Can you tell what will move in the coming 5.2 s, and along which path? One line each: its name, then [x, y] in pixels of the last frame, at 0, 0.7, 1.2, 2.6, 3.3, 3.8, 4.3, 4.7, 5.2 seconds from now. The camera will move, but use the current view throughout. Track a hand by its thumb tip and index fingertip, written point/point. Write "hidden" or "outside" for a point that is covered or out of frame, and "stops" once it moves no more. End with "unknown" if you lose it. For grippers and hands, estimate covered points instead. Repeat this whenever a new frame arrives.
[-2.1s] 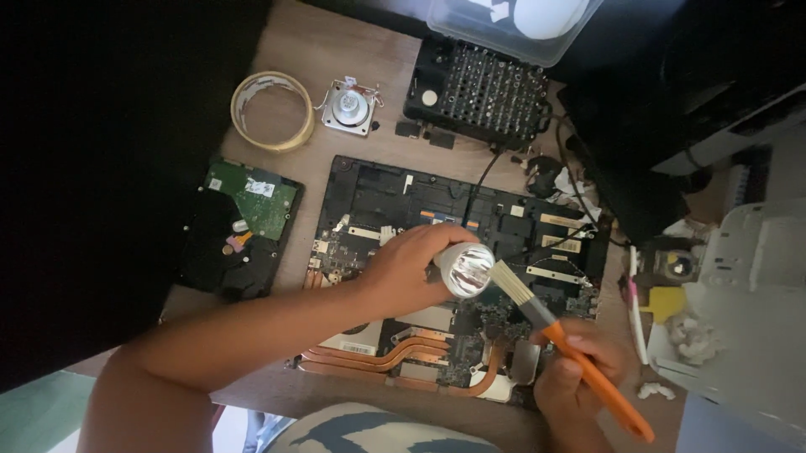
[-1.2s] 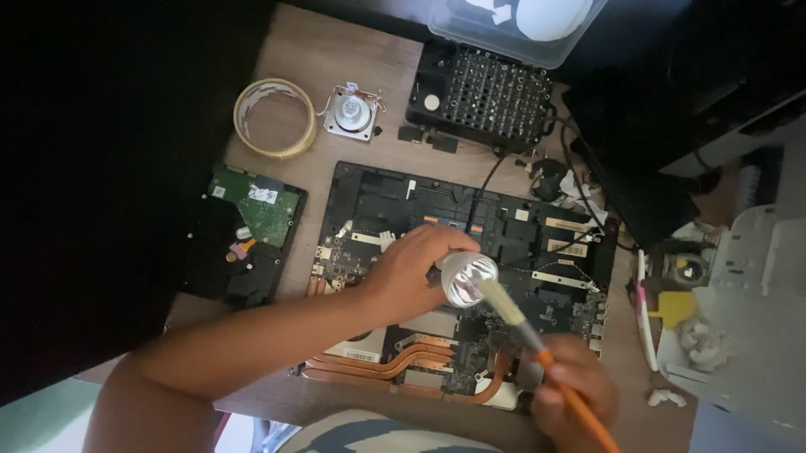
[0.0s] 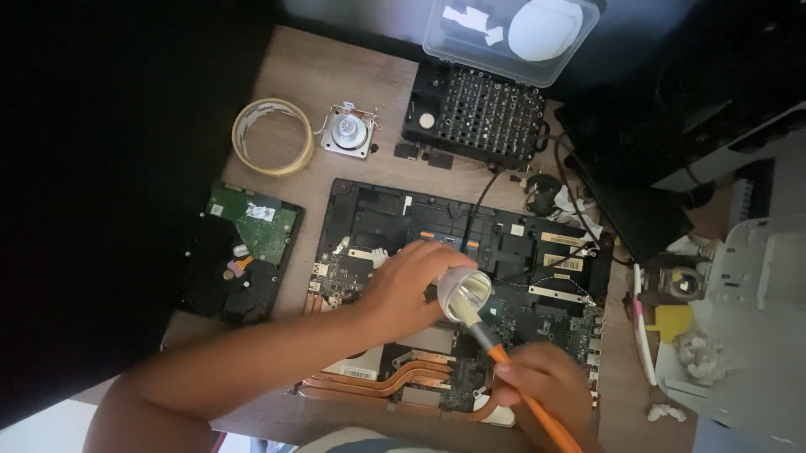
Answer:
orange-handled paintbrush: [511, 371] [546, 376] [558, 369] [531, 354] [522, 378] [531, 365] [513, 374] [527, 365] [516, 383]
right hand: [496, 370]/[504, 400] [550, 406]/[547, 381] [563, 401]/[561, 372] [527, 361]/[519, 341] [517, 399]/[504, 371] [530, 374]/[519, 354] [511, 388]/[496, 372] [524, 374]/[510, 364] [515, 403]/[499, 379]

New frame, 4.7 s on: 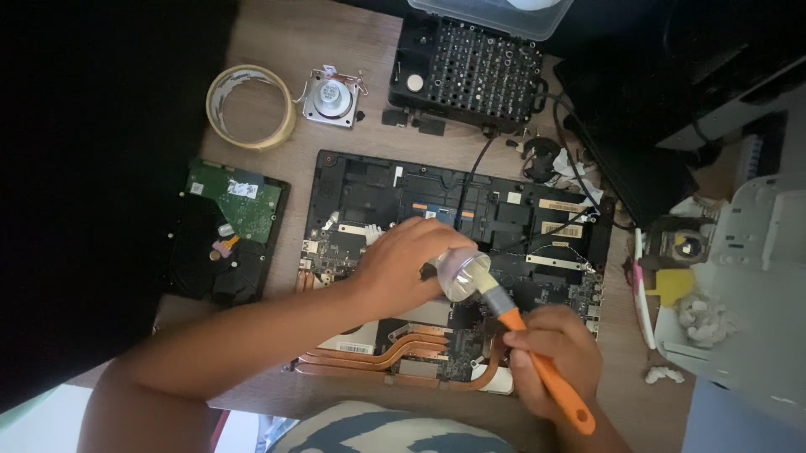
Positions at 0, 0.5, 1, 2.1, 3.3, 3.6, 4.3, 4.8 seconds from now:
silver reflector lamp bulb: [461, 272] [461, 272] [458, 265] [429, 218] [441, 245] [440, 242] [438, 241] [445, 245]
orange-handled paintbrush: [524, 340] [513, 358] [555, 335] [549, 328] [527, 334] [508, 333] [541, 340] [503, 334]
left hand: [451, 281]/[471, 251] [449, 284]/[471, 253] [450, 278]/[467, 240] [404, 210]/[455, 215] [424, 225]/[472, 238] [415, 216]/[453, 243] [421, 219]/[455, 247] [422, 217]/[465, 228]
right hand: [521, 349]/[507, 339] [512, 378]/[496, 354] [558, 355]/[546, 341] [540, 357]/[545, 332] [520, 358]/[522, 344] [509, 347]/[503, 338] [542, 348]/[530, 331] [504, 355]/[504, 345]

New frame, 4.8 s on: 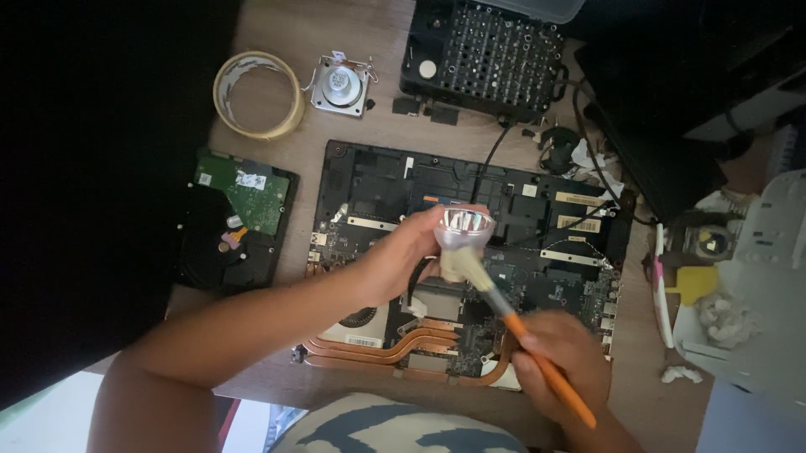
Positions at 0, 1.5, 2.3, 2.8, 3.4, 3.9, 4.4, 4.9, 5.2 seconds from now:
orange-handled paintbrush: [520, 331] [549, 320] [558, 316] [531, 336] [549, 330] [553, 335] [546, 351] [556, 363] [533, 356]
left hand: [438, 208]/[482, 219] [447, 223]/[479, 215] [454, 233]/[476, 214] [458, 240]/[473, 215] [456, 238]/[470, 215] [456, 240]/[473, 217] [457, 240]/[471, 218] [460, 247]/[482, 215] [463, 254]/[477, 212]
right hand: [520, 353]/[522, 342] [549, 337]/[554, 321] [554, 338]/[559, 321] [530, 357]/[529, 336] [547, 349]/[548, 327] [555, 356]/[553, 334] [550, 372]/[545, 347] [558, 376]/[549, 351] [536, 373]/[527, 352]

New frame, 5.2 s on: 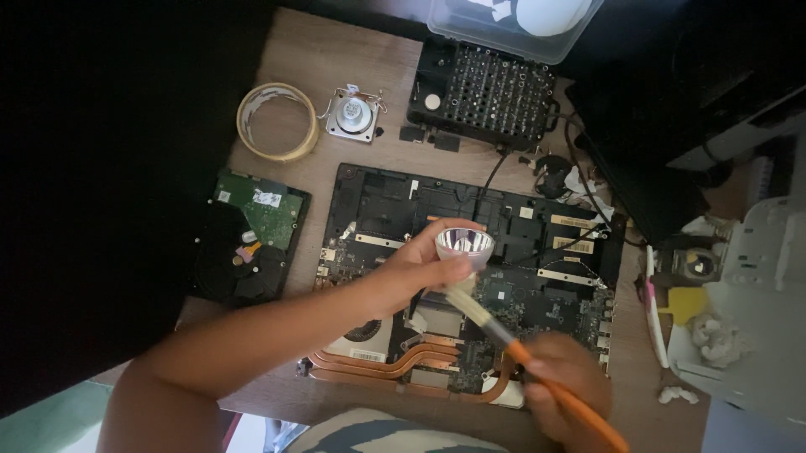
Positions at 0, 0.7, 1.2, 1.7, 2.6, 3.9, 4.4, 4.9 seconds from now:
silver reflector lamp bulb: [462, 255] [460, 255] [458, 256] [457, 256] [448, 250] [457, 259] [447, 253] [443, 259]
orange-handled paintbrush: [531, 365] [538, 349] [538, 349] [554, 354] [560, 357] [524, 368] [558, 360] [549, 347]
left hand: [465, 270]/[478, 231] [461, 262]/[478, 234] [460, 257]/[480, 233] [456, 250]/[480, 233] [460, 276]/[462, 256] [460, 286]/[477, 236] [458, 271]/[475, 230] [457, 274]/[475, 246]
right hand: [535, 383]/[526, 361] [547, 365]/[544, 347] [547, 364]/[543, 345] [558, 366]/[555, 349] [560, 369]/[558, 351] [527, 384]/[521, 366] [559, 376]/[557, 355] [546, 366]/[546, 347]

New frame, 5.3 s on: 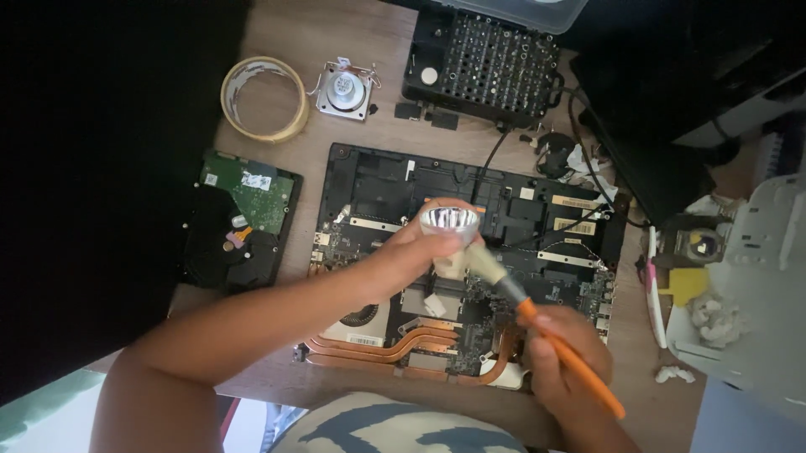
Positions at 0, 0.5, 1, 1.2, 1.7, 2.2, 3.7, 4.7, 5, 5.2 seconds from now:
silver reflector lamp bulb: [450, 234] [461, 232] [465, 239] [465, 243] [449, 243] [441, 238] [457, 228] stops
orange-handled paintbrush: [540, 325] [523, 328] [558, 335] [569, 336] [569, 329] [547, 323] [543, 320] [538, 324] [536, 326] [545, 338]
left hand: [459, 246]/[473, 220] [460, 242]/[476, 204] [464, 256]/[476, 209] [461, 257]/[480, 215] [438, 240]/[483, 225] [427, 225]/[477, 231] [454, 239]/[476, 203] [449, 233]/[479, 204] stops
right hand: [537, 341]/[534, 322] [527, 354]/[517, 329] [558, 356]/[556, 330] [568, 351]/[574, 332] [569, 343]/[568, 325] [547, 328]/[540, 317] [543, 335]/[537, 308] [536, 345]/[533, 322] [531, 345]/[531, 321] [542, 355]/[537, 334]

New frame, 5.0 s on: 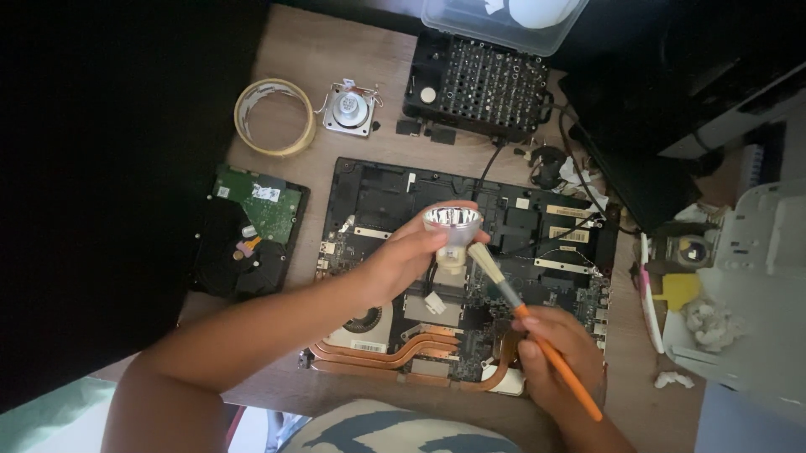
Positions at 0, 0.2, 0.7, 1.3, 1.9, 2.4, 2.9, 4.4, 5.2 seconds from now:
orange-handled paintbrush: [531, 326] [540, 337] [533, 328] [552, 335] [536, 386] [574, 309] [610, 393] [536, 338] [563, 301]
left hand: [446, 237]/[475, 212] [449, 238]/[475, 209] [459, 257]/[469, 211] [457, 259]/[472, 204] [449, 241]/[477, 216] [448, 246]/[483, 225] [443, 254]/[481, 230] [467, 276]/[457, 218] [458, 258]/[466, 216]
right hand: [527, 345]/[526, 322] [538, 354]/[532, 333] [531, 341]/[527, 320] [553, 350]/[549, 326] [540, 380]/[520, 386] [589, 279]/[580, 301] [623, 443]/outside [533, 344]/[525, 336] [548, 320]/[546, 302]

